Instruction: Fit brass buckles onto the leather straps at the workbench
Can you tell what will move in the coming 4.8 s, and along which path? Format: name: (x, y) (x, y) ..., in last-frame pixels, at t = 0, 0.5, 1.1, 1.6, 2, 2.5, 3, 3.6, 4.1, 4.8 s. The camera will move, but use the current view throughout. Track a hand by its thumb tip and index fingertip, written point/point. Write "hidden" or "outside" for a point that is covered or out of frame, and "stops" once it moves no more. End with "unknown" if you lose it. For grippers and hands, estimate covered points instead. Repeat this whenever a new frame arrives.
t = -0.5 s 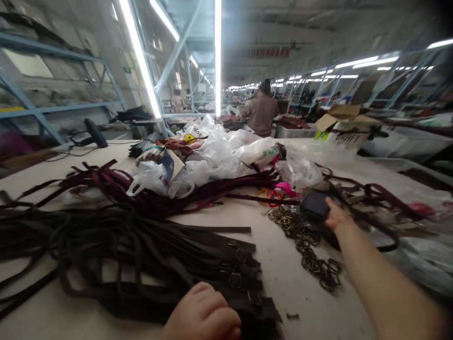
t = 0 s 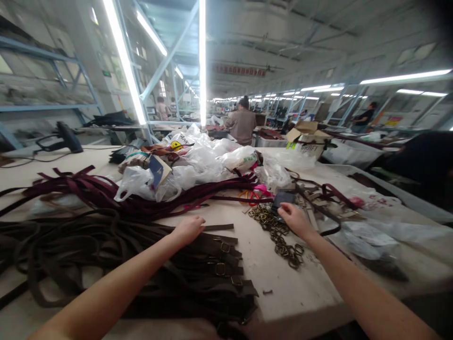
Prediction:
single olive strap: (204, 228) (206, 226) (211, 230) (202, 240) (203, 235) (202, 239) (194, 235) (194, 236) (197, 231) (194, 231)
brass buckle: hidden (264, 226) (245, 230) (221, 239) (206, 239) (207, 242) (197, 235) (195, 236) (198, 233) (195, 239)
left hand: (204, 227)/(204, 226) (206, 229)/(206, 230) (213, 234)/(213, 236) (200, 245)/(201, 249) (204, 238)/(210, 232) (199, 242)/(199, 242) (189, 237)/(188, 238) (188, 240)/(187, 242) (193, 239)/(195, 236) (188, 239)/(193, 236)
right hand: (281, 210)/(281, 206) (268, 227)/(269, 224) (246, 232)/(246, 234) (220, 240)/(219, 242) (202, 239)/(206, 238) (199, 239)/(201, 240) (193, 241)/(196, 240) (192, 241)/(196, 241) (188, 242)/(191, 243) (189, 246)/(194, 244)

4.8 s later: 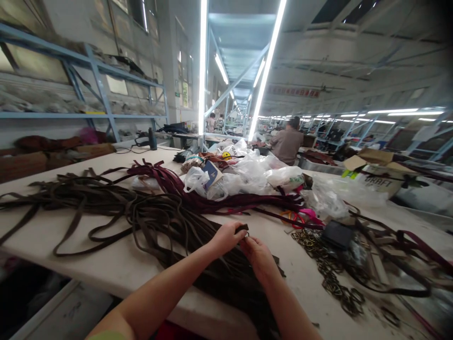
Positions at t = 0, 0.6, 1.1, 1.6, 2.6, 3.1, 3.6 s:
single olive strap: (239, 230) (240, 242) (249, 248) (228, 231) hidden hidden hidden
brass buckle: (246, 234) (246, 241) (255, 247) (256, 248) hidden hidden hidden
bundle of olive straps: (166, 222) (166, 222) (166, 222) (166, 222) (160, 233) (173, 211) (186, 189)
bundle of maroon straps: (205, 204) (205, 204) (205, 204) (205, 204) (205, 204) (205, 204) (215, 185)
left hand: (245, 231)/(247, 231) (243, 243)/(244, 242) (250, 255)/(249, 246) (224, 230)/(224, 226) (220, 247)/(220, 245) (242, 213)/(240, 201) (246, 202)/(247, 188)
right hand: (245, 237)/(247, 238) (242, 247)/(245, 245) (257, 246)/(262, 242) (305, 265)/(305, 262) (233, 308)/(234, 256) unknown

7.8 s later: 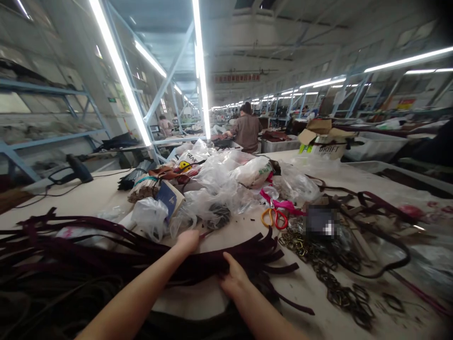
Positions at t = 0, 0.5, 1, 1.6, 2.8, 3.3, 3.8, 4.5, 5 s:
bundle of maroon straps: (145, 257) (151, 252) (155, 265) (165, 275) stops
single maroon strap: hidden hidden hidden (233, 266) (275, 271) (294, 286) (294, 282) (294, 278) (281, 261)
brass buckle: hidden hidden hidden hidden (343, 289) (331, 284) (316, 277) (298, 279) (287, 263)
left hand: (204, 235)/(198, 239) (201, 224)/(199, 226) (222, 261)/(221, 235) (212, 273)/(216, 274) (277, 276)/(278, 271) (300, 287)/(295, 291) (296, 282)/(288, 288) (301, 282)/(300, 268) (284, 258)/(276, 263)
right hand: (223, 252)/(222, 253) (231, 247)/(230, 248) (256, 249)/(255, 245) (271, 253)/(272, 252) (340, 301)/(335, 300) (332, 290)/(334, 289) (314, 282)/(320, 281) (300, 280)/(299, 274) (283, 265)/(285, 266)

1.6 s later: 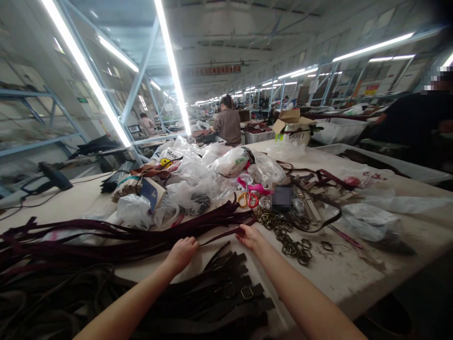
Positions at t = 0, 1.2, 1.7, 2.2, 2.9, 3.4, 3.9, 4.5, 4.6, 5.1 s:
single maroon strap: (209, 240) (238, 237) (248, 242) (245, 238) (245, 235) (240, 227) (238, 230) (237, 243) (236, 244) (228, 248)
brass buckle: hidden (287, 241) (276, 237) (260, 232) (248, 236) (243, 228) (241, 230) (254, 239) (257, 239) (258, 244)
left hand: (192, 248)/(196, 249) (239, 240)/(242, 237) (251, 242)/(250, 246) (245, 237)/(243, 243) (248, 236)/(251, 229) (240, 224)/(236, 229) (239, 232)/(238, 230) (230, 241)/(230, 240) (224, 246)/(222, 243) (195, 253)/(194, 248)
right hand: (240, 226)/(240, 225) (285, 250)/(281, 249) (277, 242)/(277, 240) (260, 236)/(263, 235) (250, 237)/(250, 233) (241, 230)/(245, 231) (241, 232)/(242, 234) (264, 237)/(266, 234) (269, 237)/(270, 234) (264, 238)/(265, 232)

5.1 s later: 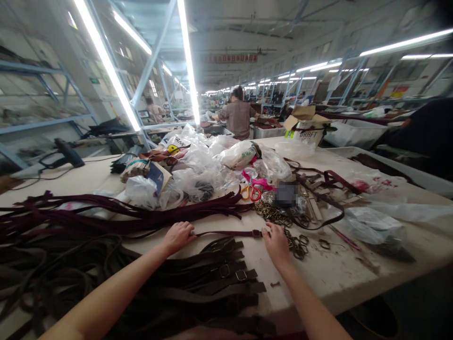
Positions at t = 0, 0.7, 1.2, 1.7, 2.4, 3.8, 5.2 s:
single maroon strap: (226, 233) (231, 233) (247, 235) (268, 237) stops
single maroon strap: hidden (226, 218) (252, 229) (253, 232) (250, 229) (246, 228) (239, 222)
brass buckle: hidden hidden hidden (295, 239) (291, 233) (258, 224) (245, 222)
left hand: (194, 235)/(194, 230) (224, 226)/(223, 222) (243, 230)/(240, 235) (249, 233)/(243, 237) (243, 229)/(241, 234) (243, 230)/(240, 237) (237, 227)/(237, 217)
right hand: (262, 229)/(263, 223) (245, 238)/(240, 233) (257, 227)/(253, 229) (290, 242)/(294, 240) (283, 232)/(284, 234) (252, 223)/(254, 224) (242, 223)/(240, 225)

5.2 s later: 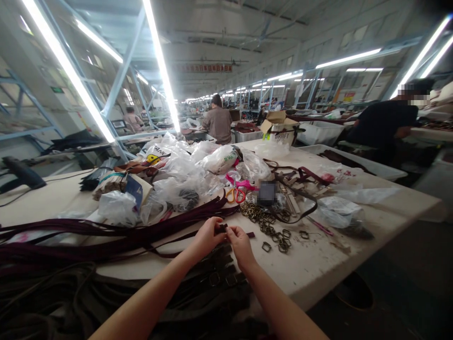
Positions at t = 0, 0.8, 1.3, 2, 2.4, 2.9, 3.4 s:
single maroon strap: (222, 228) (214, 238) (206, 244) (210, 244) (247, 238) stops
brass buckle: (224, 228) (232, 238) hidden hidden (246, 240) (246, 240) hidden
single maroon strap: hidden hidden (192, 219) (219, 217) (228, 226) (237, 236) (237, 237)
left hand: (224, 233)/(223, 223) (201, 239)/(199, 243) (184, 226)/(187, 223) (218, 224)/(217, 220) (221, 233)/(225, 226) (226, 244)/(231, 235) (237, 238)/(235, 243)
right hand: (228, 228)/(227, 231) (239, 232)/(235, 227) (230, 241)/(228, 243) (228, 240)/(229, 240) (245, 220)/(247, 217) (259, 224)/(260, 230) (271, 243)/(271, 242)

